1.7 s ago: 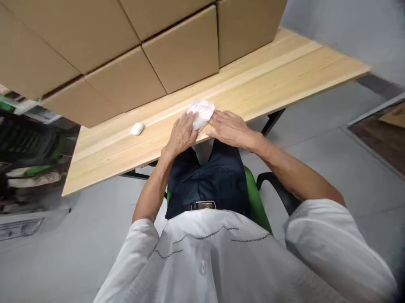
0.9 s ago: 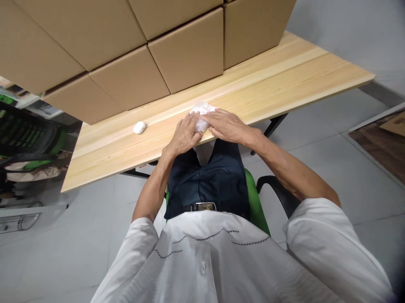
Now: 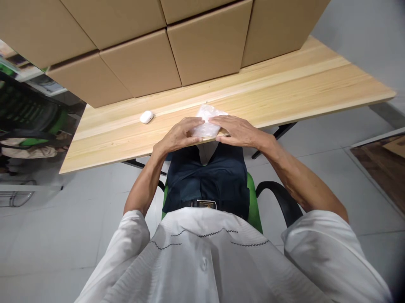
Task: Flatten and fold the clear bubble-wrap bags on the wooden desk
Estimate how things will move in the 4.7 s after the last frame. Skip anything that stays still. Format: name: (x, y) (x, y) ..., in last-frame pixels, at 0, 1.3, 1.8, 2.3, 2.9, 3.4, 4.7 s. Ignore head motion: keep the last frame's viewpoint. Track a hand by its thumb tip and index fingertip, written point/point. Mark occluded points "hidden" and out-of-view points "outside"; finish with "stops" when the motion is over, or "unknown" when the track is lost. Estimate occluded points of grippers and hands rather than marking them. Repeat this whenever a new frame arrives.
left hand: (204, 141)/(206, 123) (202, 122)/(202, 124) (200, 125)/(200, 125) (199, 123)/(195, 124) (190, 124)/(192, 123) (207, 147)/(215, 139) (201, 129)/(201, 111)
right hand: (217, 138)/(206, 122) (212, 121)/(213, 125) (209, 126)/(204, 115) (213, 125)/(202, 118) (213, 123)/(204, 119) (210, 124)/(204, 119) (214, 122)/(205, 119)

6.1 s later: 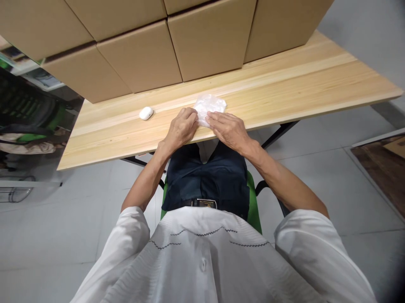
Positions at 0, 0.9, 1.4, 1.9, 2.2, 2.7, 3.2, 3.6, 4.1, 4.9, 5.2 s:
left hand: (197, 121)/(196, 125) (209, 144)/(207, 115) (209, 143)/(208, 117) (201, 140)/(208, 117) (200, 140)/(207, 117) (202, 141)/(211, 121) (202, 140)/(209, 125) (202, 141)/(212, 120) stops
right hand: (212, 127)/(201, 121) (209, 129)/(201, 119) (209, 130)/(203, 118) (209, 128)/(203, 118) (208, 128)/(203, 117) (212, 120)/(207, 111) (195, 113)/(189, 113) (200, 93)/(196, 100) (206, 84)/(200, 92) (209, 112)/(199, 105) (197, 99)/(197, 108)

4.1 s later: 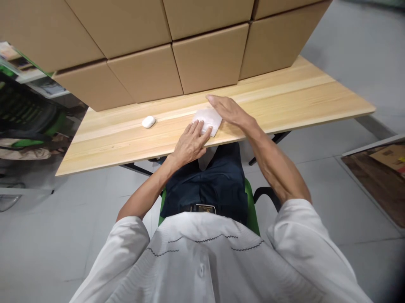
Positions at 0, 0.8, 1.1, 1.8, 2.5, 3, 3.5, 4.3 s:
right hand: (205, 97)/(200, 104) (208, 122)/(198, 115) (197, 110)/(197, 118) (199, 122)/(191, 123) (191, 112)/(192, 119) (210, 127)/(201, 122) (204, 126)/(196, 122) (213, 134)/(202, 123)

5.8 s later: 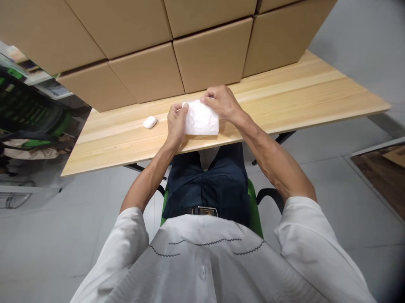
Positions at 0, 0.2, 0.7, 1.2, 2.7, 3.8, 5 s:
clear bubble-wrap bag: (201, 118) (203, 121) (210, 127) (205, 129) (205, 126) (208, 126) (210, 128)
left hand: (187, 99)/(184, 109) (194, 107)/(186, 111) (196, 121)/(193, 119) (196, 120)/(192, 116) (198, 132)/(198, 125) stops
right hand: (198, 98)/(201, 104) (201, 103)/(205, 108) (209, 106)/(208, 110) (202, 131)/(196, 122) (200, 129)/(201, 119) (213, 124)/(216, 114) (218, 136)/(216, 120)

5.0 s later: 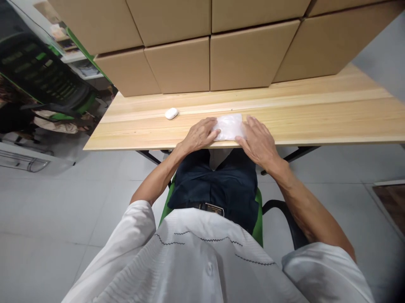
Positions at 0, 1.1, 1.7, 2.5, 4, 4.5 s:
left hand: (219, 130)/(218, 124) (218, 137)/(220, 129) (217, 136)/(216, 134) (223, 135)/(218, 131) (214, 135)/(213, 137) (211, 135)/(211, 139)
right hand: (236, 137)/(236, 121) (232, 140)/(226, 127) (229, 140)/(226, 129) (231, 137)/(227, 130) (233, 135)/(231, 134) (236, 139)/(226, 130)

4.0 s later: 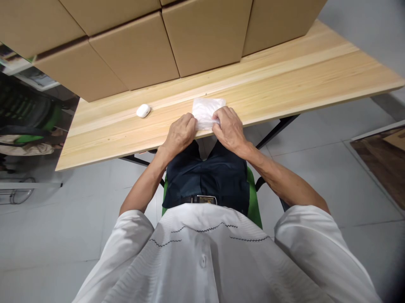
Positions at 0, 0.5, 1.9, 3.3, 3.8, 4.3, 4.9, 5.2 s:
clear bubble-wrap bag: (208, 114) (207, 113) (207, 113) (207, 111) (210, 108) (203, 106) (206, 93) (212, 92)
left hand: (193, 126)/(194, 129) (191, 127)/(192, 131) (192, 127)/(192, 132) (202, 130)/(193, 121) (200, 118)/(196, 119) (176, 103)/(170, 107) (164, 102)/(162, 104) (153, 99)/(158, 98)
right hand: (213, 122)/(210, 121) (217, 126)/(205, 119) (209, 124)/(199, 118) (212, 122)/(203, 115) (229, 112)/(220, 104) unknown

